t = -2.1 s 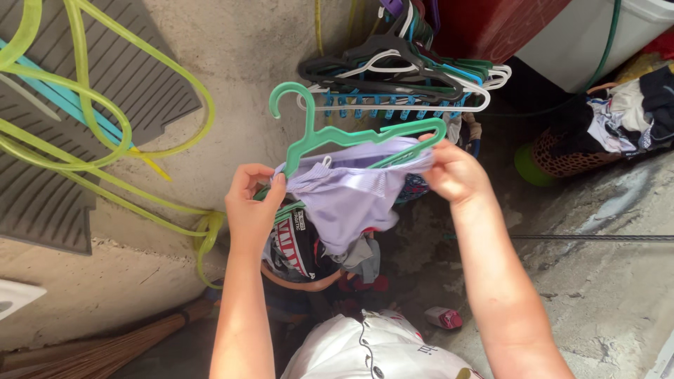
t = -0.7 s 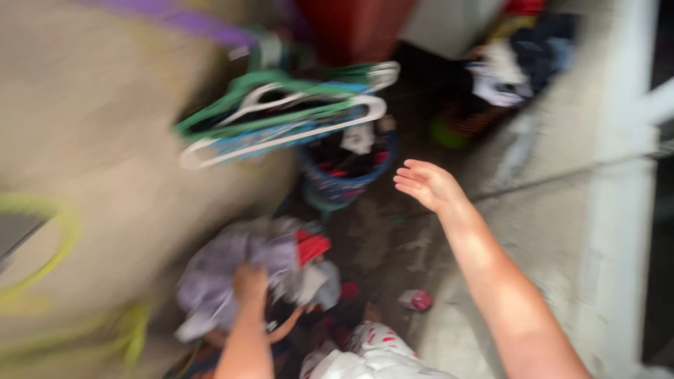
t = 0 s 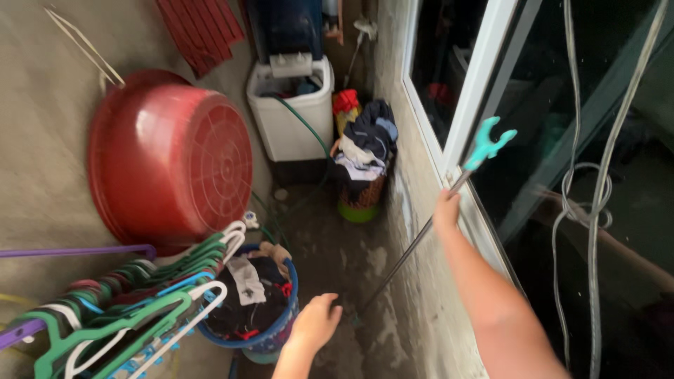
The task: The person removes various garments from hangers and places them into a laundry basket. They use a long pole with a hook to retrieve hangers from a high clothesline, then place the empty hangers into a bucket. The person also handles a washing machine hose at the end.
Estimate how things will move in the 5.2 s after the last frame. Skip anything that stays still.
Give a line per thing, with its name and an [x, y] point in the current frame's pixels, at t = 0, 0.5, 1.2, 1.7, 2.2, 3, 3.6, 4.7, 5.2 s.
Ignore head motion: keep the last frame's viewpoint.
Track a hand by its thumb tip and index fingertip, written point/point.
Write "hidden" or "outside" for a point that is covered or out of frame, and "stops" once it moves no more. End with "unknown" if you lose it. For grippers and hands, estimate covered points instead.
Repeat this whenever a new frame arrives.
metal pole with teal hook: [423, 234] [249, 257] outside hidden hidden hidden hidden hidden outside
left hand: [337, 308]/[332, 295] [307, 296]/[308, 298] outside outside outside outside outside outside unknown
right hand: [441, 184]/[444, 187] [247, 178]/[244, 150] [129, 199]/[147, 148] outside outside outside outside outside [147, 321]/[144, 271]

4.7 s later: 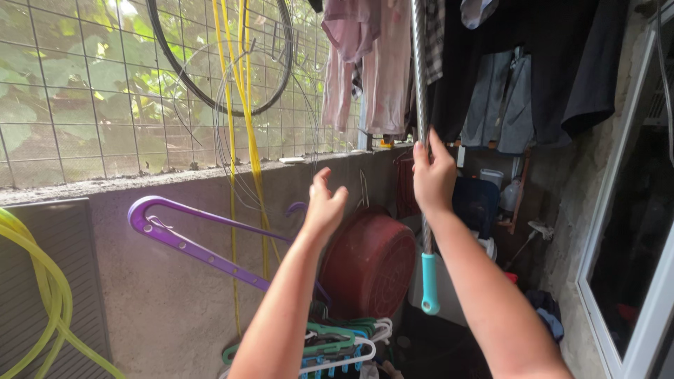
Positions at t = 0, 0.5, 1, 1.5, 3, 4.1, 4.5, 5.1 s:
metal pole with teal hook: [421, 105] [412, 203] [389, 349] outside outside outside stops
blue clip hanger: hidden hidden hidden [391, 155] [473, 276] [405, 348] [304, 367] outside
pink floral and gray garments: hidden hidden [507, 168] [535, 205] [534, 306] [480, 359] [372, 355] outside
pink and orange-blue striped garments: hidden hidden [472, 126] [493, 188] [511, 310] [459, 357] [351, 378] outside
white and lilac printed garment: hidden hidden hidden [456, 190] hidden hidden [327, 372] outside
pale peach garment: hidden hidden [463, 158] [464, 283] [512, 367] [449, 378] outside outside
dusty mauve garment: [353, 26] [296, 83] [415, 175] [431, 292] outside outside outside outside
dark gray garment: hidden hidden [312, 189] [378, 300] [458, 353] hidden hidden outside
small light blue garment: hidden hidden [303, 104] [385, 218] [458, 361] outside outside outside
black garment: hidden hidden [232, 196] [362, 249] [441, 373] outside outside outside
left hand: [343, 188]/[326, 170] [316, 120]/[303, 98] [433, 211]/[430, 190] [458, 324]/[447, 309] [463, 253]/[458, 271] [400, 320]/[398, 338] [279, 340]/[278, 357] outside
right hand: [418, 144]/[426, 124] [404, 301]/[410, 279] [412, 376]/[402, 375] [488, 236]/[479, 246] [593, 355]/[591, 353] [470, 325]/[450, 322] [378, 306]/[362, 307] outside

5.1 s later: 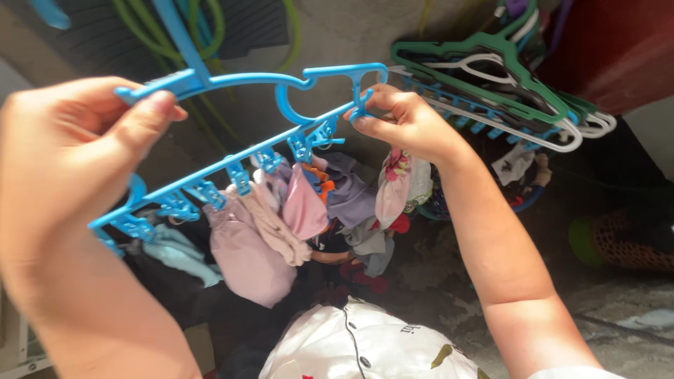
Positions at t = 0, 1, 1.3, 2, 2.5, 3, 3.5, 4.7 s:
blue clip hanger: [242, 147] [293, 158] [321, 152] [311, 148] [273, 131] [180, 98] [233, 136] [280, 152]
pink floral and gray garments: [398, 187] [373, 190] [377, 183] [374, 192] [389, 196] [366, 147] [339, 192] [302, 221]
pink and orange-blue striped garments: [307, 202] [329, 191] [344, 186] [345, 187] [306, 153] [250, 126] [278, 137] [304, 172]
white and lilac printed garment: [274, 184] [332, 214] [346, 221] hidden hidden hidden [258, 157] [303, 185]
pale peach garment: [274, 226] [307, 219] [328, 214] [331, 211] [308, 195] [250, 173] [268, 169] [287, 199]
dusty mauve garment: [247, 258] [287, 246] [309, 237] [316, 238] [302, 231] [240, 205] [260, 189] [271, 226]
dark gray garment: [211, 300] [253, 275] [283, 264] [287, 268] [267, 255] hidden hidden hidden
small light blue garment: [181, 256] [252, 250] [287, 240] [295, 243] [261, 224] [194, 210] [227, 200] [239, 228]
black garment: [168, 295] hidden hidden hidden hidden [204, 248] hidden hidden
left hand: [168, 100]/[172, 107] [230, 157]/[238, 157] [273, 145]/[281, 149] [255, 144]/[268, 150] [235, 140]/[245, 142] [107, 128]/[115, 131] [186, 164]/[186, 160] [236, 150]/[246, 155]
right hand: [357, 125]/[352, 119] [382, 107]/[372, 113] [414, 91]/[397, 94] [397, 95]/[384, 79] [407, 121]/[399, 108] [432, 91]/[423, 71] [332, 196]/[337, 171] [336, 137]/[320, 142]

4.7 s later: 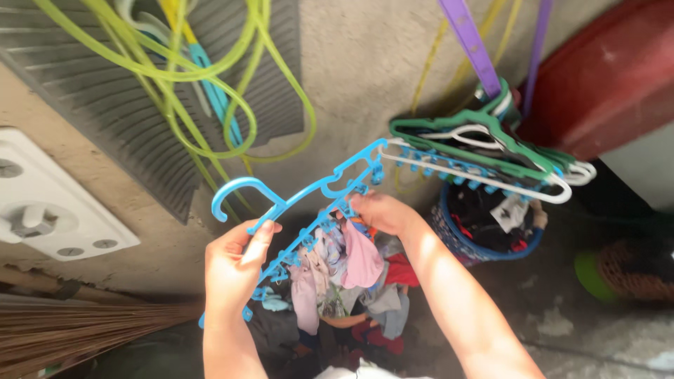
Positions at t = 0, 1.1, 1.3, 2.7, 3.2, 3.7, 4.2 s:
blue clip hanger: [305, 221] [271, 199] [263, 200] [254, 197] [284, 207] [287, 201] [257, 198]
pink and orange-blue striped garments: [360, 256] [363, 245] [346, 257] [346, 257] [346, 257] [346, 257] hidden
white and lilac printed garment: [333, 253] [298, 217] [297, 219] [391, 237] [348, 283] stops
pale peach garment: [318, 268] [301, 240] [296, 238] [299, 244] [311, 251] [323, 255] [325, 265]
dusty mauve garment: [304, 297] [293, 272] [288, 268] [296, 273] [301, 275] [304, 278] [289, 293]
dark gray garment: hidden [267, 305] [260, 305] [272, 313] [279, 320] [281, 319] [249, 327]
small light blue garment: [274, 301] [261, 285] [257, 285] [264, 287] [276, 295] [278, 292] [251, 305]
black garment: hidden hidden hidden [244, 320] [252, 326] [260, 331] hidden
left hand: [270, 225]/[277, 228] [220, 217]/[227, 217] [217, 218]/[224, 219] [194, 214]/[204, 219] [231, 221]/[241, 222] [231, 217]/[243, 218] [172, 230]/[185, 235]
right hand: [354, 201]/[338, 206] [408, 194]/[409, 195] [385, 234]/[386, 229] [390, 169]/[389, 169] [365, 223]/[366, 210] [294, 222]/[289, 213] [268, 234]/[263, 221]

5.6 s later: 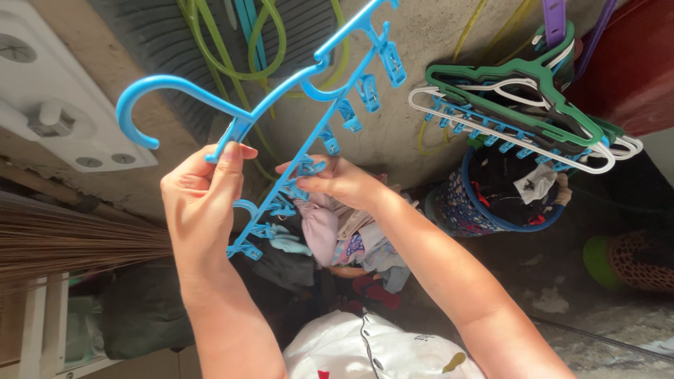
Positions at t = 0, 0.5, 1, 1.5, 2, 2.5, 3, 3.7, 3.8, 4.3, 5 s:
blue clip hanger: [307, 137] [294, 137] [211, 124] [299, 151] [301, 128] [239, 109] [309, 118] [324, 112] [322, 103] [277, 110] [315, 147]
dusty mauve garment: [319, 226] [313, 235] [344, 219] [383, 229] stops
dark gray garment: [286, 265] [257, 268] [245, 223] [237, 249] [216, 242] [312, 216] [334, 253] stops
small light blue garment: [290, 244] [274, 251] [245, 241] [279, 246] [292, 240] [249, 234] [298, 218] [338, 233] [340, 231] [383, 222] [360, 253]
black garment: [269, 282] [252, 281] [232, 272] [265, 281] [279, 273] [235, 267] [283, 258] [288, 262] [291, 260] [274, 252] [311, 230]
left hand: [237, 145]/[252, 151] [227, 141]/[242, 148] [134, 154]/[154, 160] [244, 161]/[255, 163] [240, 134]/[255, 142] [163, 132]/[184, 138] [244, 128]/[260, 136] [253, 122]/[272, 129] [243, 119]/[261, 126] [196, 135]/[216, 143] [269, 177]/[277, 179]
right hand: [300, 190]/[282, 172] [293, 184]/[284, 177] [387, 125]/[384, 117] [352, 204]/[345, 186] [284, 208]/[274, 195] [356, 139]/[356, 134] [332, 208]/[321, 192] [294, 209]/[289, 201] [295, 211]/[288, 203] [370, 165]/[377, 160] [331, 253]/[333, 221]

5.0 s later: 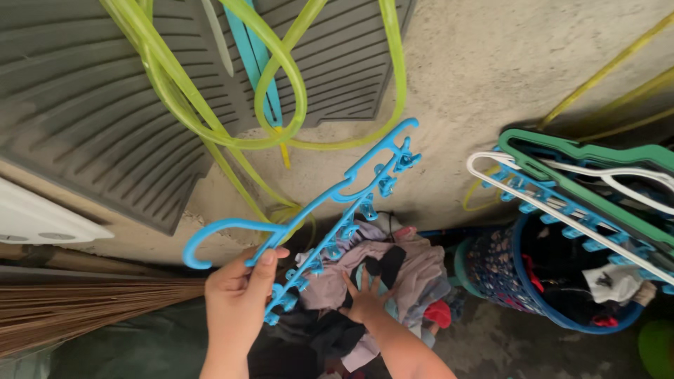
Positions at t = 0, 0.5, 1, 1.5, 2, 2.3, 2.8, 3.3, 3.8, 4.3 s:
blue clip hanger: [337, 216] [384, 188] [424, 125] [416, 172] [468, 238] [504, 192] [466, 190] stops
black garment: [321, 335] outside outside [351, 372] outside outside hidden hidden hidden hidden
left hand: [271, 255]/[282, 253] [319, 238]/[329, 234] [330, 254]/[356, 253] [411, 249]/[414, 257] [581, 246]/[559, 225] [565, 210]/[571, 179] outside outside outside outside
right hand: [338, 315]/[344, 273] [314, 327]/[300, 285] [283, 320]/[264, 294] [420, 246]/[422, 226] outside/[653, 313] outside/[654, 275] [664, 360]/[664, 344] outside outside outside

